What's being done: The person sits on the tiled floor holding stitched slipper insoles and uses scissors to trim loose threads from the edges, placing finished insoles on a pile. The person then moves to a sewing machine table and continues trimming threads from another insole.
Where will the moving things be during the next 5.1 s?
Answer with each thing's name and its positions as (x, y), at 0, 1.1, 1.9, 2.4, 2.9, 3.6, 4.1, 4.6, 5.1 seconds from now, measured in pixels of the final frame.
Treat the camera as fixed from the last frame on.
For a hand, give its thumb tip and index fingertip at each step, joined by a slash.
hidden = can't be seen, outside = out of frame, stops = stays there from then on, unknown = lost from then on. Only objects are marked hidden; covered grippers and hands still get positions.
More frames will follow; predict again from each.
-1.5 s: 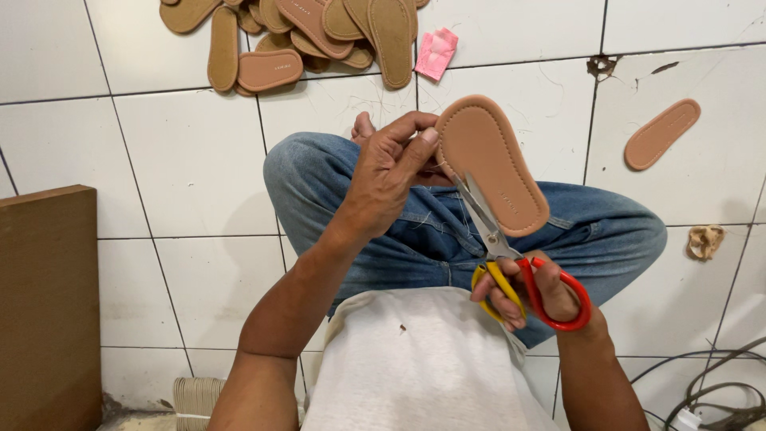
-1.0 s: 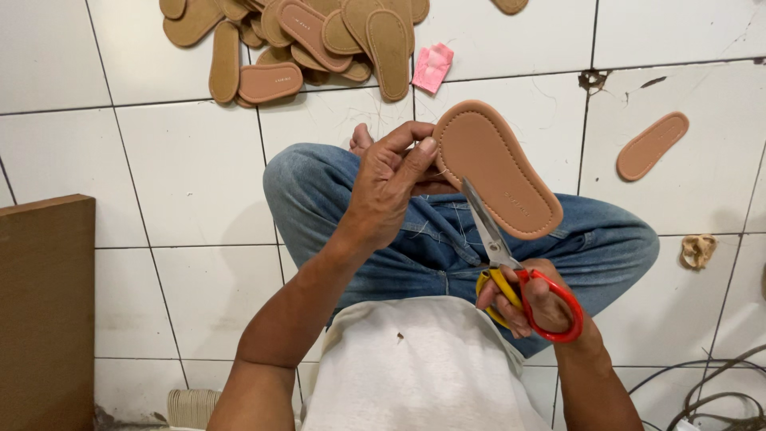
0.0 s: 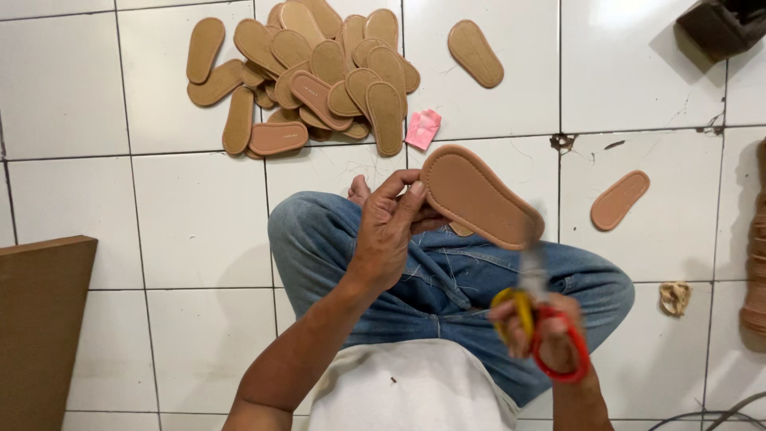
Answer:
scissors with red and yellow handles: (534, 293) (537, 272) (515, 299) (573, 282) (556, 241) (497, 199) (608, 235) (624, 247) (602, 273)
stitched pink and tan insole: (481, 198) (490, 238) (487, 243) (480, 246) (508, 217) (380, 118) stops
stitched pink and tan insole: hidden (493, 205) (493, 205) (493, 205) (484, 207) (474, 208) (527, 231) (514, 214) (504, 241)
stitched pink and tan insole: hidden (458, 183) (458, 183) (458, 183) (456, 197) (454, 211) (512, 244) (475, 262) (465, 259)
left hand: (418, 187)/(436, 182) (459, 220)/(466, 222) (464, 228)/(464, 238) (447, 227)/(449, 241) (470, 214)/(468, 187) (375, 162)/(378, 152) (476, 196)/(491, 172) (452, 194)/(482, 204) (463, 216)/(466, 234)
right hand: (566, 321)/(497, 311) (541, 280)/(502, 277) (562, 318)/(500, 343) (580, 303)/(530, 297) (513, 259)/(506, 257) (475, 200)/(506, 197) (554, 235)/(578, 233) (585, 264)/(588, 242) (549, 276)/(557, 263)

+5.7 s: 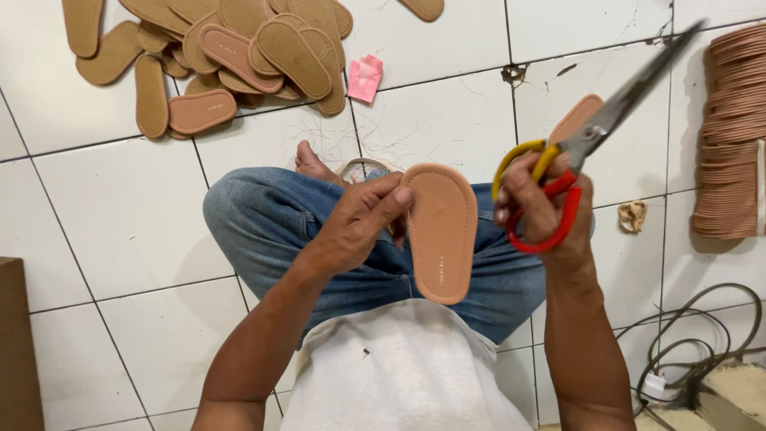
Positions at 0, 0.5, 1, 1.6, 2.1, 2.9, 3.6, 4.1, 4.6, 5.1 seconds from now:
scissors with red and yellow handles: (571, 156) (494, 253) (477, 256) (477, 247) (481, 246) (559, 192) (501, 263) (487, 251) (512, 245) (466, 201)
stitched pink and tan insole: (439, 232) (422, 162) (439, 161) (449, 154) (459, 173) (462, 186) (423, 185) (432, 189) (435, 196) (441, 220)
stitched pink and tan insole: (390, 204) (386, 206) hidden hidden (394, 224) (400, 230) (404, 236) (407, 241) stops
left hand: (405, 191)/(425, 207) (363, 146)/(400, 152) (376, 148)/(417, 146) (382, 143)/(422, 160) (396, 156)/(434, 161) (414, 178)/(442, 175) (418, 176)/(420, 190) (420, 175)/(423, 189) (415, 178)/(422, 193) (438, 198)/(429, 203)
right hand: (514, 167)/(512, 177) (536, 273)/(463, 276) (535, 261)/(466, 297) (531, 262)/(461, 289) (539, 251)/(483, 290) (511, 211)/(509, 211) (521, 284)/(473, 277) (508, 265)/(469, 280) (533, 264)/(485, 273) (477, 198)/(495, 207)

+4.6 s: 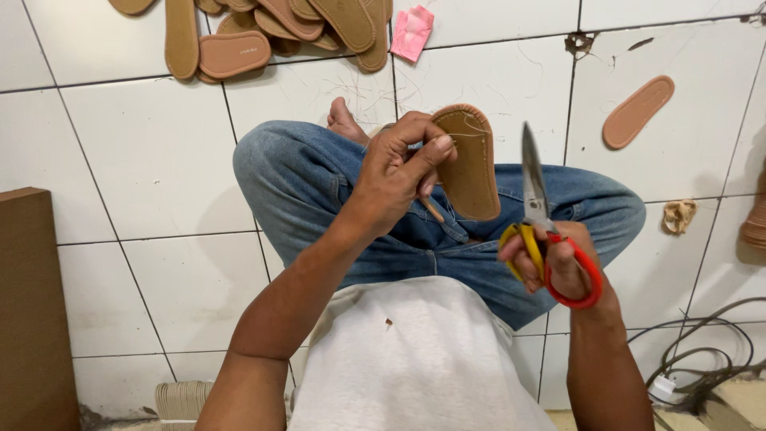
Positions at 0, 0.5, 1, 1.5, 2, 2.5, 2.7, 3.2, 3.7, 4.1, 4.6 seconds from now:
scissors with red and yellow handles: (540, 223) (497, 171) (539, 179) (500, 119) (536, 139) (500, 241) (498, 237) (497, 239) (495, 228) (481, 221) (609, 181)
stitched pink and tan insole: (467, 162) (467, 188) (467, 166) (379, 8) (360, 22) stops
stitched pink and tan insole: (432, 210) (432, 208) (431, 207) (403, 189) (471, 175) (471, 146) (472, 152) (479, 158) (483, 142) (499, 149) (501, 149)
left hand: (448, 140)/(453, 157) (468, 164)/(458, 169) (443, 144)/(447, 156) (358, 113)/(374, 123) (407, 115)/(434, 107) (403, 106)/(434, 112) (406, 110)/(437, 115) (413, 115)/(444, 122) (409, 114)/(442, 113) (419, 126)/(451, 121) (420, 128)/(459, 118)
right hand: (560, 245)/(504, 248) (509, 170)/(527, 181) (509, 198)/(511, 184) (462, 156)/(477, 124) (488, 182)/(498, 158) (559, 260)/(477, 281) (555, 252)/(487, 285) (557, 251)/(494, 283) (548, 245)/(476, 273) (540, 235)/(462, 272) (572, 206)/(555, 194)

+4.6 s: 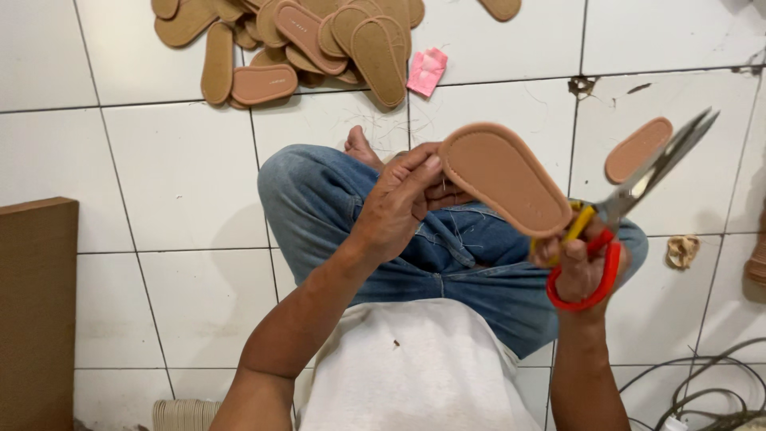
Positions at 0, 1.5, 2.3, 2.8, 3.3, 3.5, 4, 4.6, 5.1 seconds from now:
scissors with red and yellow handles: (608, 213) (547, 271) (580, 241) (554, 235) (552, 221) (543, 212) (525, 193) (539, 216) (596, 214)
stitched pink and tan insole: (506, 180) (485, 200) (480, 197) (476, 221) (480, 198) (487, 196) (487, 202) (467, 179) (464, 162)
left hand: (432, 157)/(468, 150) (446, 173)/(455, 182) (442, 183)/(449, 187) (468, 158)/(477, 156) (470, 188)/(479, 158) (483, 203)/(480, 177) (486, 210)/(481, 192) (461, 172)/(462, 150) (441, 156)/(445, 138)
right hand: (574, 235)/(558, 224) (606, 291)/(511, 294) (566, 274)/(531, 258) (512, 259)/(514, 254) (504, 237)/(514, 227) (511, 208)/(531, 196) (506, 198)/(526, 207) (527, 243)/(568, 222) (565, 217)/(578, 224)

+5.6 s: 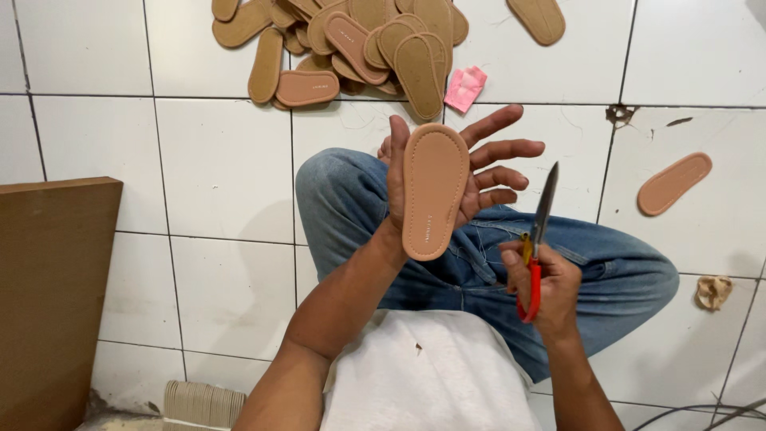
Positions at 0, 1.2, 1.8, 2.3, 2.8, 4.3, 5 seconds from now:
scissors with red and yellow handles: (534, 245) (691, 188) (579, 18) (514, 36) (713, 193) (549, 316) (557, 324)
stitched pink and tan insole: (434, 190) (383, 80) stops
tan insole: (536, 16) (536, 16) outside (439, 25) (459, 38) stops
pink stitched insole: (674, 183) (674, 183) (674, 183) (674, 183) (689, 184) (492, 245) (488, 250)
left hand: (388, 115)/(512, 117) (420, 93)/(423, 86) (463, 144)/(461, 136) (469, 153)/(468, 145) (449, 158)/(447, 150) (464, 217)/(484, 207) (463, 222)/(481, 209)
right hand: (506, 253)/(505, 250) (637, 186)/(692, 193) (539, 30)/outside (463, 54)/(493, 39) (659, 181)/(719, 190) (616, 348)/(513, 361) (621, 359)/(524, 360)

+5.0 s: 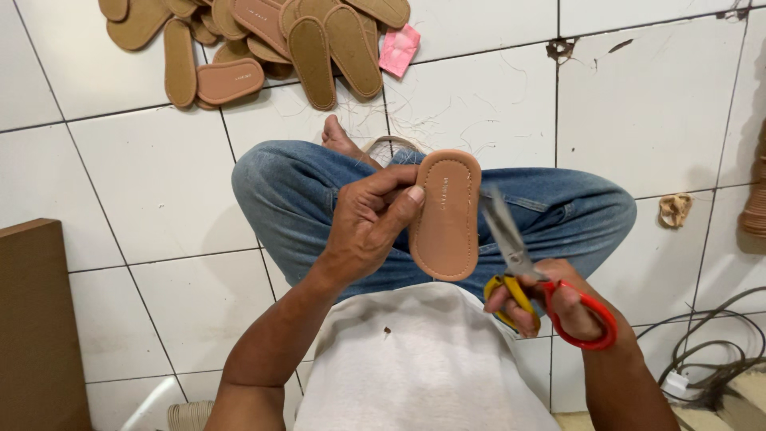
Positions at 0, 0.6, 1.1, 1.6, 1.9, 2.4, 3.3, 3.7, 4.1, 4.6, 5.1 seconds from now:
scissors with red and yellow handles: (523, 268) (550, 257) (525, 206) (526, 201) (504, 203) (511, 200) (513, 184) (497, 260) (493, 260) (514, 188) (524, 185)
pink stitched insole: (445, 214) (444, 212) (449, 218) (451, 210) (454, 208) (450, 204) (456, 198) (419, 166) (419, 173) (425, 175) (463, 209)
left hand: (417, 193)/(433, 176) (417, 188)/(433, 174) (422, 187)/(440, 177) (439, 210)/(447, 183) (449, 222)/(450, 185) (447, 216)/(450, 180) (452, 208)/(454, 169) (412, 172)/(416, 119) (413, 180)/(421, 125) (419, 181)/(422, 123) (454, 214)/(460, 156)
right hand: (579, 287)/(502, 306) (574, 289)/(514, 287) (490, 241)/(487, 233) (485, 235)/(484, 231) (476, 220)/(476, 219) (484, 212)/(482, 205) (484, 205)/(488, 200) (554, 281)/(482, 302) (545, 275)/(480, 307) (467, 211)/(471, 197) (487, 211)/(475, 208)

